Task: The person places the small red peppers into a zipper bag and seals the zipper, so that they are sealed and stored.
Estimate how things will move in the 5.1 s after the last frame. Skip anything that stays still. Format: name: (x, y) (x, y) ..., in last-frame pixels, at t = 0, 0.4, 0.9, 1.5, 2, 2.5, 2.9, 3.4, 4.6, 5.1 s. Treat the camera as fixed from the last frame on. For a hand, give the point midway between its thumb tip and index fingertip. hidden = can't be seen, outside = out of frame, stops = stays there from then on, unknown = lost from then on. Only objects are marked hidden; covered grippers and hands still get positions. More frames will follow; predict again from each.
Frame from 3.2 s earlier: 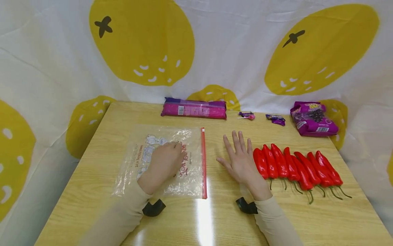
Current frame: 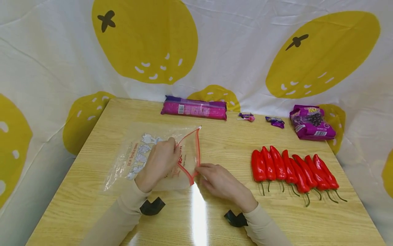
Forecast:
clear zipper bag with red zip: (157, 159) (157, 163) (156, 160) (152, 160) (152, 161) (151, 161) (150, 161) (151, 163) (149, 160) (146, 160)
small red pepper: (259, 165) (259, 165) (259, 165) (259, 165) (259, 165) (255, 164) (232, 159) (184, 169) hidden (139, 158)
right hand: (197, 177) (199, 178) (198, 178) (213, 171) (262, 180) (266, 186) (248, 172) (200, 175) unknown

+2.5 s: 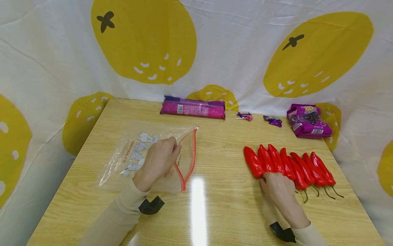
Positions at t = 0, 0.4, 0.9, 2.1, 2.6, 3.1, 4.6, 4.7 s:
small red pepper: (254, 162) (231, 157) (184, 167) hidden (139, 158) stops
small red pepper: (266, 160) (266, 160) (266, 160) (266, 160) (266, 160) (266, 160) (246, 161) (232, 160)
right hand: (264, 184) (247, 170) (199, 173) unknown

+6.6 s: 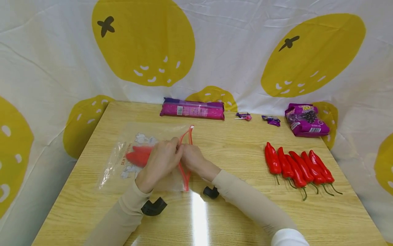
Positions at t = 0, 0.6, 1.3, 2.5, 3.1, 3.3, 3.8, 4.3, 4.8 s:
small red pepper: (272, 159) (272, 159) (273, 160) (229, 151) (175, 174) (172, 175) (137, 174) stops
right hand: (179, 155) (241, 154) (277, 174) (246, 161) (188, 175) (181, 174) (176, 170) (199, 164) (284, 162)

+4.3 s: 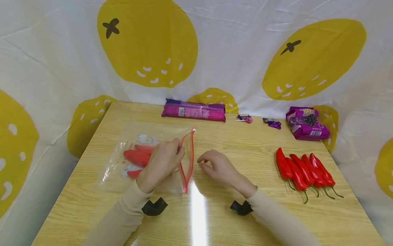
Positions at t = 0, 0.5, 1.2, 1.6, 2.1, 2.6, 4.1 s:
small red pepper: (284, 164) (283, 161) (279, 163) (273, 159) (216, 157) (184, 162) (151, 153)
right hand: (200, 165) (285, 165) (286, 175) (280, 165) (227, 161) (185, 162) (179, 166)

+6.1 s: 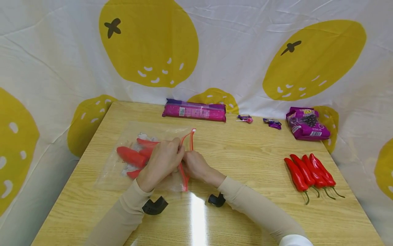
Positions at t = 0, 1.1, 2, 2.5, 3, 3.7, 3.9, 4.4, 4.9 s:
small red pepper: (297, 174) (297, 174) (297, 174) (297, 174) (293, 167) (264, 156) (232, 155) (187, 163) (182, 163)
right hand: (179, 162) (179, 162) (180, 162) (249, 156) (297, 174) (268, 158) (238, 157) (190, 163) (178, 167)

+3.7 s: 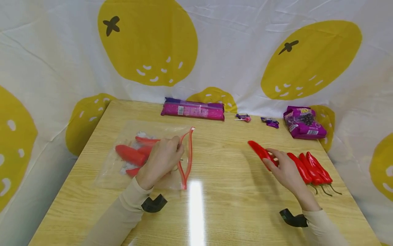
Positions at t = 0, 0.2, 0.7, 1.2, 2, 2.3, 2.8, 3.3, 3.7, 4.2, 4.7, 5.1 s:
small red pepper: (262, 154) (230, 153) (186, 161) (181, 161) (138, 169) stops
small red pepper: (300, 167) (300, 167) (300, 167) (300, 167) (300, 167) (300, 167) (299, 166) (295, 162) (257, 151) (191, 159) (182, 160) hidden
right hand: (266, 156) (237, 155) (189, 161) (177, 165) (188, 163) (250, 151) (305, 165) (300, 168) (259, 150) (195, 159) (175, 161) (173, 158)

